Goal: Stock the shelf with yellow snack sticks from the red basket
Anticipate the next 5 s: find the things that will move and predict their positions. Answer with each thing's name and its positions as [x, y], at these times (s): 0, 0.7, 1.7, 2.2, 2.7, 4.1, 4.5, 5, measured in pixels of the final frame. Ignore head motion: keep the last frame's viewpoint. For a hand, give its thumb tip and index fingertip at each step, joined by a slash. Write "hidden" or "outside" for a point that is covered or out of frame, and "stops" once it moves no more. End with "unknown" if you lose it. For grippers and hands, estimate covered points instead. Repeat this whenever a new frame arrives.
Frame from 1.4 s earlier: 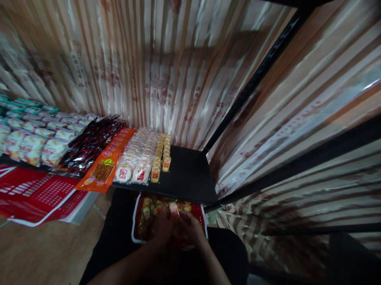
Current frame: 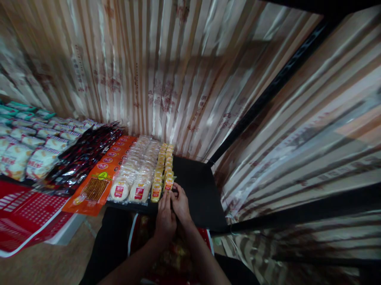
yellow snack stick packet: hidden hidden hidden hidden [177, 240] [168, 194] stops
left hand: [171, 213]/[171, 194] [170, 216]/[170, 197] [165, 259]/[166, 243] [165, 251]/[166, 235] [166, 244]/[165, 230] [163, 216]/[167, 204] [160, 213]/[166, 201] [155, 210]/[158, 196]
right hand: [172, 192]/[172, 184] [172, 194]/[174, 184] [179, 252]/[177, 245] [180, 243]/[176, 238] [185, 237]/[185, 228] [171, 196]/[172, 185] [171, 193]/[171, 184] [171, 192]/[172, 183]

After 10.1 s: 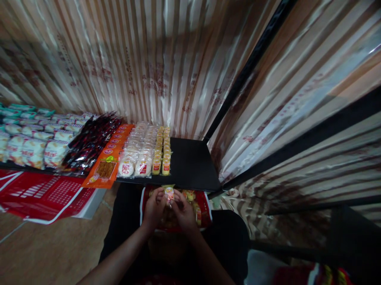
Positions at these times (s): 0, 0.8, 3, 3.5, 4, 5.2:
yellow snack stick packet: [170, 194] [169, 174] [175, 132] stops
left hand: [165, 196]/[164, 190] [164, 187]/[168, 179] [181, 145]/[182, 143] [194, 188]/[196, 179] [175, 209]/[179, 204] unknown
right hand: [172, 200]/[171, 190] [171, 177]/[172, 171] [182, 137]/[181, 137] [194, 170]/[191, 168] [179, 198]/[175, 195] [190, 218]/[186, 211]

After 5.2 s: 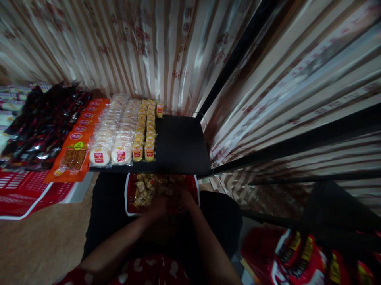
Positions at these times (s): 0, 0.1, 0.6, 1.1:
yellow snack stick packet: hidden hidden [176, 200] [178, 180]
right hand: [178, 198]/[175, 191] [179, 199]/[174, 192] [184, 197]/[179, 190] [179, 187]/[179, 180]

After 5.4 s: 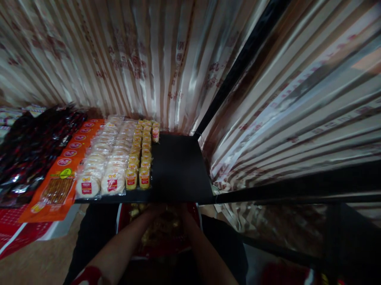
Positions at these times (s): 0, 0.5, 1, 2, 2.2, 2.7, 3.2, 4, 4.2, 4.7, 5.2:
yellow snack stick packet: hidden hidden [165, 219] [173, 215] [177, 210] [179, 206] [172, 185] [161, 142] [159, 140] stops
left hand: [168, 203]/[170, 197] [158, 221]/[162, 210] [160, 228]/[165, 209] [163, 213]/[169, 210] [165, 212]/[172, 204] [173, 203]/[171, 195] [169, 190]/[166, 187] [164, 154]/[165, 149] [164, 150]/[163, 146] [162, 149]/[163, 146] [164, 165]/[164, 159]

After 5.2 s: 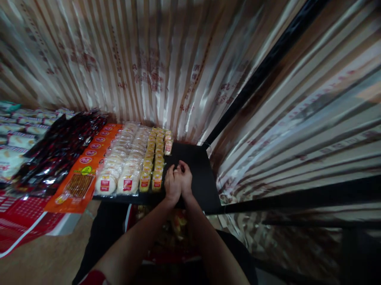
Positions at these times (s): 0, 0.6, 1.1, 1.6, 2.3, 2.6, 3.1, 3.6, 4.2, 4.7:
yellow snack stick packet: hidden hidden hidden [180, 222] [183, 199] [180, 176] [172, 156] [170, 151] stops
left hand: [175, 171]/[175, 166] [172, 227]/[176, 223] [174, 221]/[175, 219] [176, 232]/[177, 225] [174, 210]/[177, 198] [179, 195]/[178, 183] [175, 171]/[173, 164] [173, 163]/[171, 158] [173, 163]/[170, 158] [183, 187]/[181, 177]
right hand: [178, 166]/[180, 161] [177, 222]/[176, 215] [177, 223]/[174, 221] [180, 229]/[181, 221] [185, 206]/[187, 196] [181, 182]/[182, 176] [175, 162]/[174, 156] [172, 155]/[173, 150] [170, 155]/[173, 149] [183, 175]/[182, 169]

